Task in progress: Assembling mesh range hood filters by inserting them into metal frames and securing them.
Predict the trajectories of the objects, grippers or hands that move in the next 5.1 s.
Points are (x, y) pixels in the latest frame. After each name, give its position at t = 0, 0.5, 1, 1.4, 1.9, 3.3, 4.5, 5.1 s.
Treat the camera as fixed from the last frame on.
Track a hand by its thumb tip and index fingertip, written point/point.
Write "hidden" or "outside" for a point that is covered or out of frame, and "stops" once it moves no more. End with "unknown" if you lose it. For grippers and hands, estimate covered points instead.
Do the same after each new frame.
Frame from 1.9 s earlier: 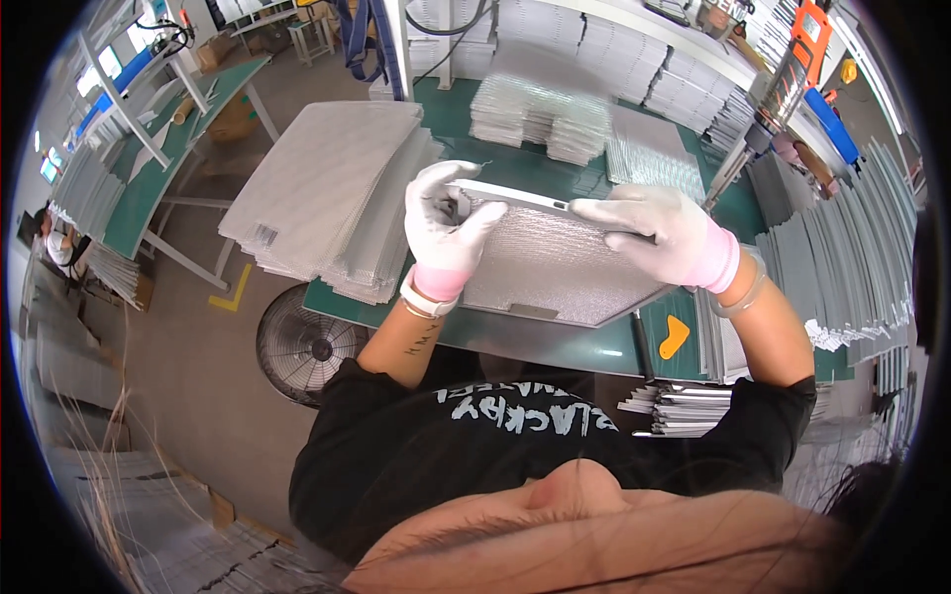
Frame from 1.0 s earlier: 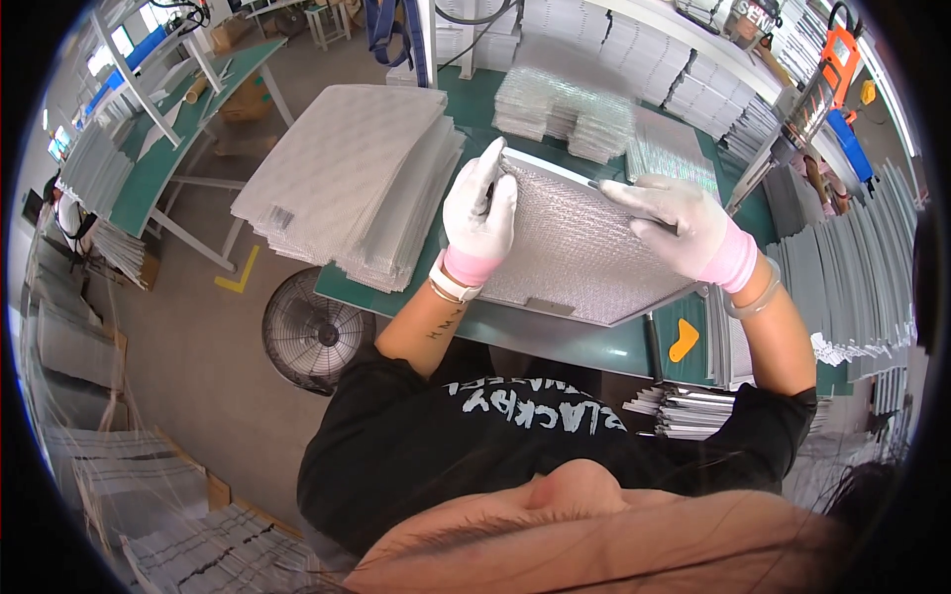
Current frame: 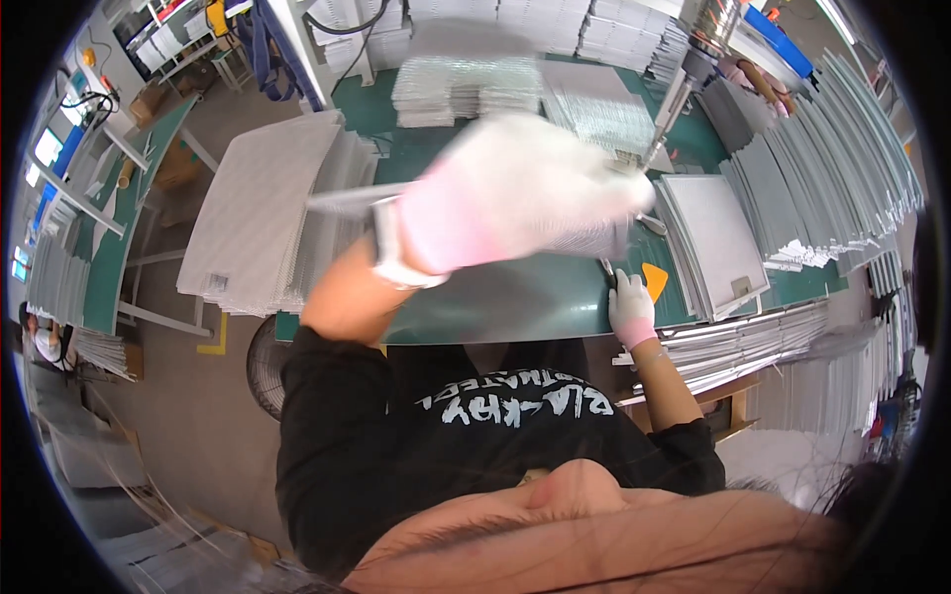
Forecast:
framed mesh filter: (572, 238) (485, 202) (485, 201) (490, 199) (489, 201) (716, 230) stops
yellow-tipped mallet: (611, 278) (805, 225) (697, 248) (605, 242) stops
orange electric screwdriver: (709, 33) (709, 33) (709, 33) (709, 33) (715, 82) (688, 29) stops
fine notched mesh sheet: (256, 208) (256, 208) (256, 208) (256, 208) (256, 208) (262, 194) (308, 206) (479, 245)
coarse notched mesh sheet: (468, 56) (468, 56) (468, 56) (468, 56) (468, 56) (468, 56) (469, 61) (519, 24)
left hand: (579, 192)/(616, 182) (617, 238)/(615, 198) (618, 224)/(611, 195) (613, 229)/(619, 209) (624, 223)/(607, 222) (259, 268)/(224, 265) (334, 331)/(348, 289) (516, 281)/(517, 256)
right hand: (616, 290)/(621, 272) (761, 301)/(787, 245) (702, 302)/(705, 256) (635, 273)/(640, 235) outside (750, 280)/(747, 284) (517, 74)/(544, 72) (548, 18)/outside

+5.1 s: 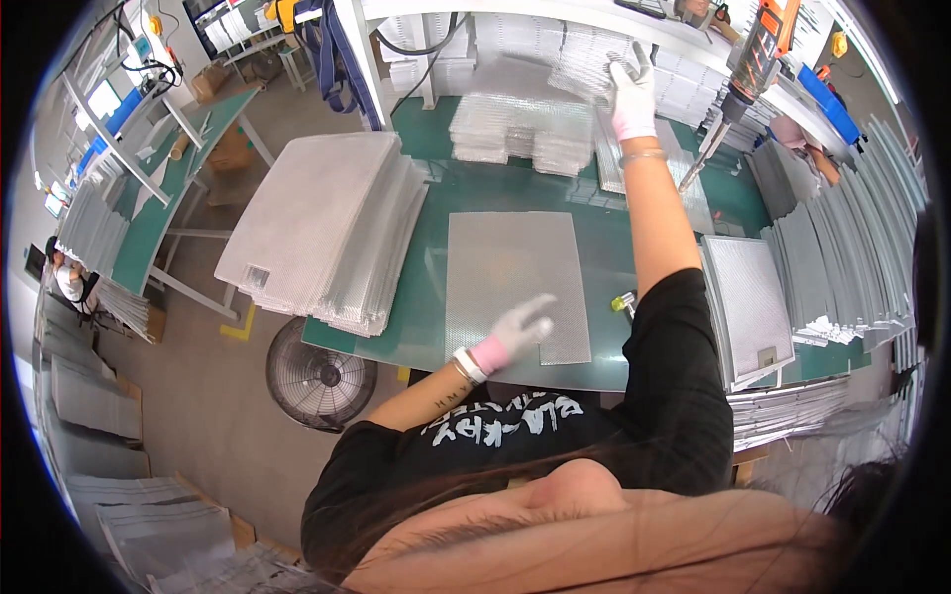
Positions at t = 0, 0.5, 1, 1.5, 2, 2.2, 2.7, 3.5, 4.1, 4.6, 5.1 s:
coarse notched mesh sheet: (580, 71) (511, 269) (514, 286) (516, 283) (523, 280) (523, 280) (523, 280) hidden hidden hidden hidden
shiny notched mesh sheet: (669, 166) (669, 166) (669, 166) (669, 166) (655, 154) (693, 137) (525, 229) (517, 276) (524, 278) (512, 304) (515, 310)
gray plastic latch: hidden hidden hidden hidden hidden hidden hidden (662, 210) (668, 210) (622, 225) (519, 401)
left hand: (546, 326)/(550, 301) (465, 322)/(430, 278) (469, 325)/(439, 284) (471, 325)/(439, 285) (472, 304)/(465, 269) (488, 309)/(482, 278) (474, 301)/(465, 264) (483, 320)/(460, 281) (478, 319)/(467, 275) (489, 408)/(493, 411) (487, 387)/(492, 388)
right hand: (608, 68)/(624, 47) (586, 312)/(589, 289) (568, 328)/(578, 300) (569, 327)/(577, 299) (663, 185)/(658, 164) (675, 179)/(680, 151) (591, 325)/(621, 275) (568, 320)/(587, 291) (638, 238)/(638, 226) (628, 247)/(631, 242) (529, 394)/(524, 401)

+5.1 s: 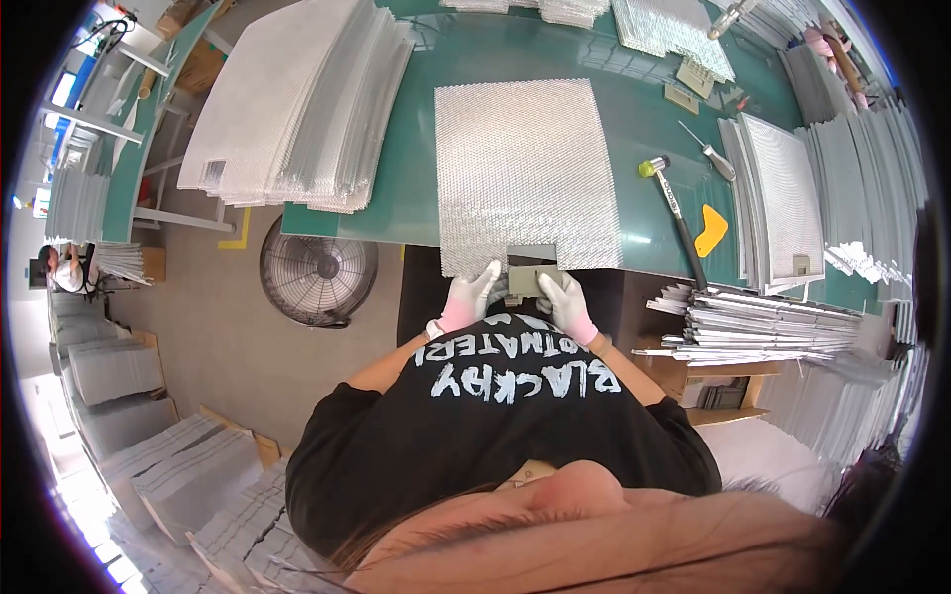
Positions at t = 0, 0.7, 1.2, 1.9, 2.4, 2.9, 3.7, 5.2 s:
shiny notched mesh sheet: (525, 174) (520, 180) (524, 180) (545, 204) (553, 207) (552, 193) (550, 141) (550, 141)
gray plastic latch: (530, 281) (521, 287) (524, 279) (572, 306) (575, 299) (560, 270) (543, 206) (543, 206)
bendable metal frame strip: hidden hidden hidden hidden hidden hidden (612, 300) (602, 339)
left hand: (494, 264)/(499, 265) (517, 278)/(520, 287) (513, 278)/(520, 276) (577, 283)/(601, 245) (570, 278)/(596, 251) (562, 256)/(588, 227) (588, 293)/(603, 275) (602, 229)/(606, 215)
right hand: (541, 272)/(536, 280) (563, 264)/(550, 280) (560, 264)/(551, 277) (593, 291)/(575, 292) (579, 282)/(570, 285) (561, 260)/(539, 269) (566, 331)/(563, 312) (619, 260)/(634, 224)

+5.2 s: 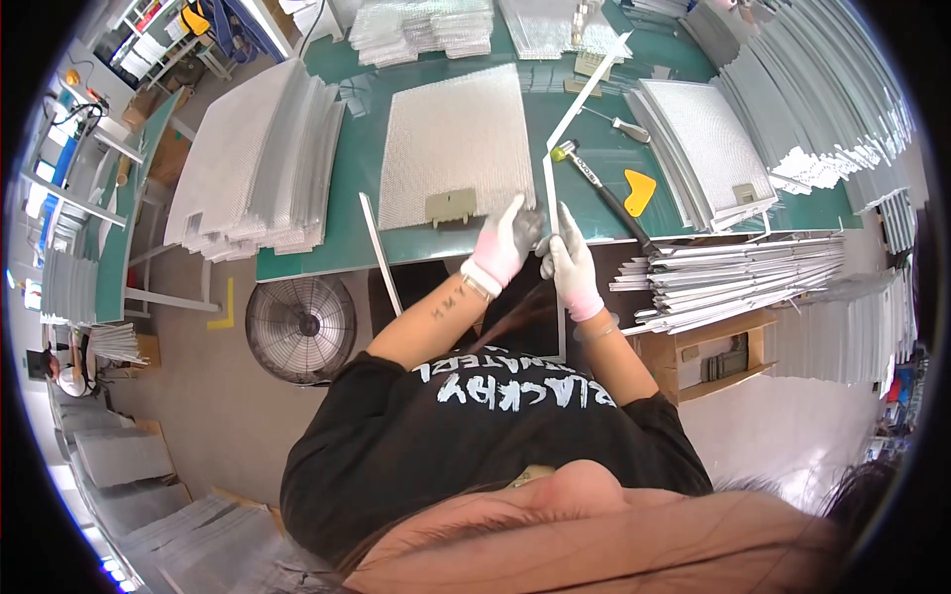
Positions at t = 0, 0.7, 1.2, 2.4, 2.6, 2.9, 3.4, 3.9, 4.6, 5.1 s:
shiny notched mesh sheet: (456, 148) (456, 148) (443, 142) (316, 61) (325, 17) outside outside outside (436, 45) (442, 50)
gray plastic latch: (450, 205) (450, 205) (461, 201) (369, 197) (360, 142) (392, 90) (431, 82) (438, 86) (431, 136) (429, 132)
bendable metal frame strip: (560, 319) (573, 291) (495, 358) (441, 307) (429, 278) (437, 215) (442, 201) (445, 193) (447, 191) (444, 185)
left hand: (533, 220)/(534, 207) (519, 231)/(540, 229) (391, 213)/(376, 172) (298, 267)/(261, 208) (285, 213)/(250, 159) (291, 134)/(280, 107) (323, 97)/(316, 76) (330, 100)/(322, 76) (349, 136)/(341, 91) (348, 127)/(337, 103)
right hand: (552, 240)/(560, 206) (526, 180)/(530, 172) (535, 189)/(535, 183) (502, 158)/(498, 117) (516, 113)/(512, 71) (565, 71)/(561, 79) (570, 78)/(568, 59) (570, 80)/(569, 63) (576, 78)/(572, 56) (578, 71)/(578, 59)

